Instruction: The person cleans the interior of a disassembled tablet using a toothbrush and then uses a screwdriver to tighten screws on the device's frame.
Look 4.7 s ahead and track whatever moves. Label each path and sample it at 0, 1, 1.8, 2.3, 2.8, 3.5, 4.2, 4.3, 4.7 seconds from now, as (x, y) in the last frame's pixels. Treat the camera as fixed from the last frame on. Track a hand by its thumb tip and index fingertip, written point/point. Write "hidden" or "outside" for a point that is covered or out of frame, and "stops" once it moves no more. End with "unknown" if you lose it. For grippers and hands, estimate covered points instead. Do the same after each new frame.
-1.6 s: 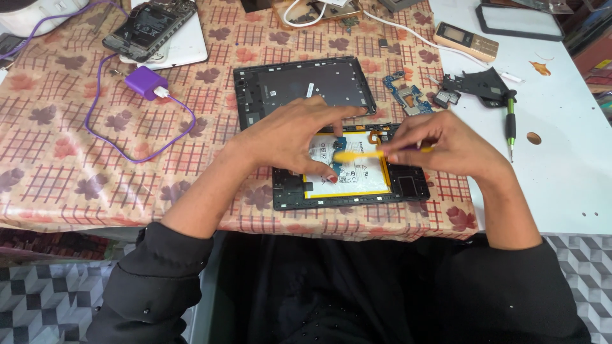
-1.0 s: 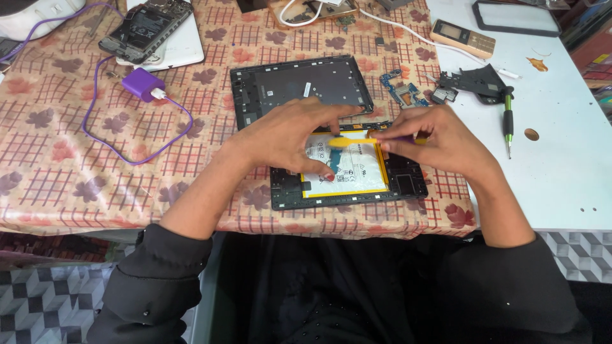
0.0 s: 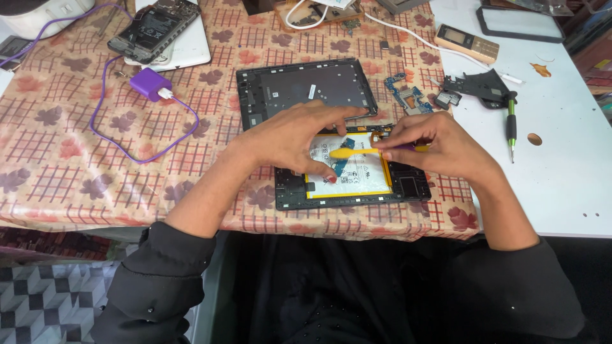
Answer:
yellow and purple toothbrush: (382, 150) (385, 136) (380, 151) (381, 153) (385, 146) (455, 96) (412, 96) (411, 97) (408, 103)
small narrow blue circuit board: (342, 160) (328, 143) (329, 152) (328, 155) (328, 147) (318, 110) (285, 155) (279, 163) (280, 169)
left hand: (326, 182)/(362, 109) (334, 164)/(345, 129) (319, 151)/(339, 147) (324, 157)/(334, 153) (325, 154)/(333, 147) (325, 114)/(318, 110) (300, 164)/(308, 147) (289, 169)/(299, 152) (292, 161)/(300, 152)
right hand: (386, 155)/(377, 143) (389, 146)/(382, 132) (385, 158)/(374, 146) (387, 160)/(374, 148) (391, 147)/(381, 137) (416, 100)/(415, 100) (405, 110)/(400, 103) (405, 111)/(399, 104) (401, 114)/(396, 109)

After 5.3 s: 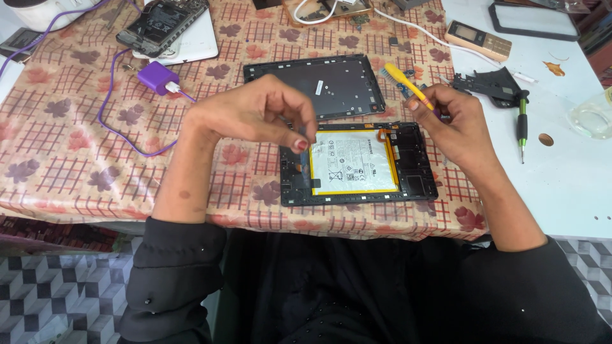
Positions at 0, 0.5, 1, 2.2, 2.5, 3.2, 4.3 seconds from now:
yellow and purple toothbrush: (424, 99) (421, 102) (418, 104) (420, 111) (421, 114) (417, 120) (418, 121)
small narrow blue circuit board: (300, 161) (292, 179) (282, 171) (302, 168) (302, 168) (302, 168) (300, 173)
left hand: (301, 151)/(313, 140) (283, 165)/(300, 156) (271, 152)/(283, 146) outside unknown
right hand: (410, 106)/(412, 110) (409, 108)/(413, 116) (407, 112)/(407, 117) (408, 118)/(412, 118) (408, 120)/(413, 117) (406, 124)/(414, 120) (406, 125)/(413, 117)

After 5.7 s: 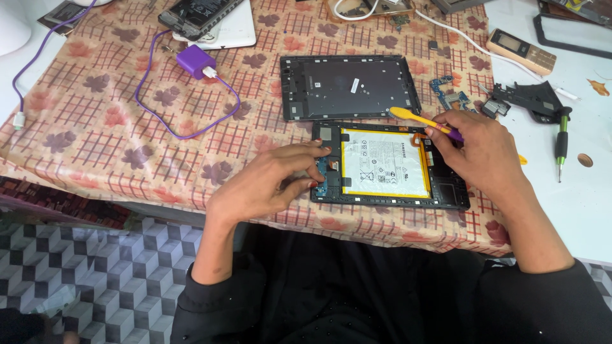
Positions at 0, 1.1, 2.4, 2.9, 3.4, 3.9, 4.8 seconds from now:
yellow and purple toothbrush: (446, 130) (443, 130) (444, 132) (443, 130) (416, 129) (431, 121) (352, 141)
small narrow blue circuit board: (320, 174) (319, 177) (319, 168) (315, 162) (315, 162) (339, 149) (330, 162)
left hand: (307, 187)/(314, 181) (317, 206)/(330, 148) (310, 168)/(314, 113) (293, 151)/(297, 109) (293, 150)/(299, 110) (306, 152)/(305, 124) (312, 218)/(318, 159)
right hand: (431, 133)/(438, 127) (431, 133)/(436, 126) (432, 134)/(436, 127) (429, 134)/(432, 122) (414, 138)/(412, 118) (411, 123)/(405, 113) (333, 160)/(322, 136)

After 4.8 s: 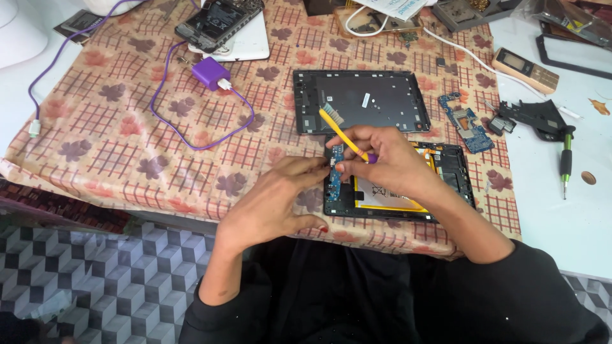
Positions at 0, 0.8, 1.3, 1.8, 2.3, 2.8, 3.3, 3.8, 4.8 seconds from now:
yellow and purple toothbrush: (360, 152) (347, 161) (348, 163) (351, 159) (356, 164) stops
small narrow blue circuit board: (336, 172) (333, 184) (333, 185) (330, 184) (330, 182) (331, 184) stops
left hand: (319, 228)/(326, 169) (320, 216)/(323, 171) (323, 218)/(323, 166) (322, 216)/(325, 172) (333, 216)/(323, 170) (332, 216)/(330, 170) (332, 216)/(322, 180) (324, 212)/(330, 180) (325, 200)/(334, 175)
right hand: (340, 171)/(329, 147) (336, 175)/(328, 153) (336, 179)/(330, 156) (333, 179)/(335, 157) (343, 189)/(344, 165) (345, 189)/(345, 175) stops

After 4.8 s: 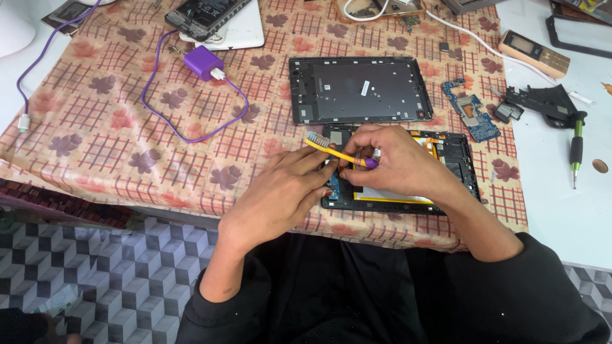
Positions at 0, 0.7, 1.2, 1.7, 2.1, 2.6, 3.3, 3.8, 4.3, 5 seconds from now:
left hand: (325, 192)/(334, 167) (327, 190)/(331, 163) (328, 190)/(331, 161) (330, 190)/(332, 153) (332, 193)/(329, 145) (320, 188)/(331, 158) (311, 192)/(333, 171) (311, 192)/(330, 176) (327, 190)/(331, 178) (325, 193)/(327, 183)
right hand: (346, 178)/(347, 163) (346, 179)/(345, 165) (345, 179)/(346, 165) (346, 178)/(348, 166) (346, 177)/(346, 164) (345, 177)/(346, 164) (345, 180)/(346, 166) (346, 177)/(344, 165) (347, 174)/(344, 161) (337, 194)/(340, 166)

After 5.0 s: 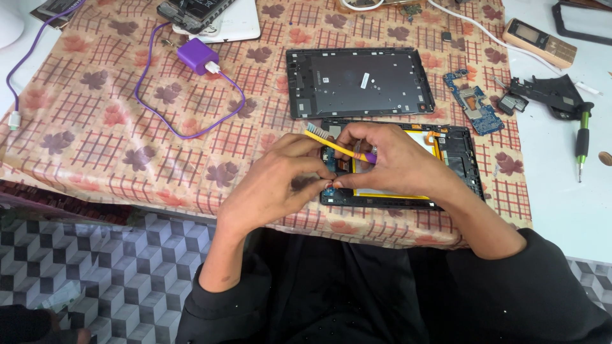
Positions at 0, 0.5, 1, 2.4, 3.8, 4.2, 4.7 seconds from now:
yellow and purple toothbrush: (358, 155) (358, 156) (356, 161) (363, 189) (388, 152) (394, 151) (443, 80)
small narrow blue circuit board: (329, 170) (329, 172) (329, 175) (322, 184) (329, 185) stops
left hand: (325, 188)/(327, 178) (314, 188)/(326, 178) (313, 188)/(326, 178) (303, 227)/(306, 217) (350, 214)/(333, 173) (346, 215)/(330, 178) (345, 216)/(327, 171)
right hand: (337, 189)/(340, 161) (348, 168)/(340, 161) (350, 172)/(337, 160) (356, 201)/(335, 196) (380, 161)/(350, 129) (390, 157)/(361, 123) (453, 105)/(432, 59)

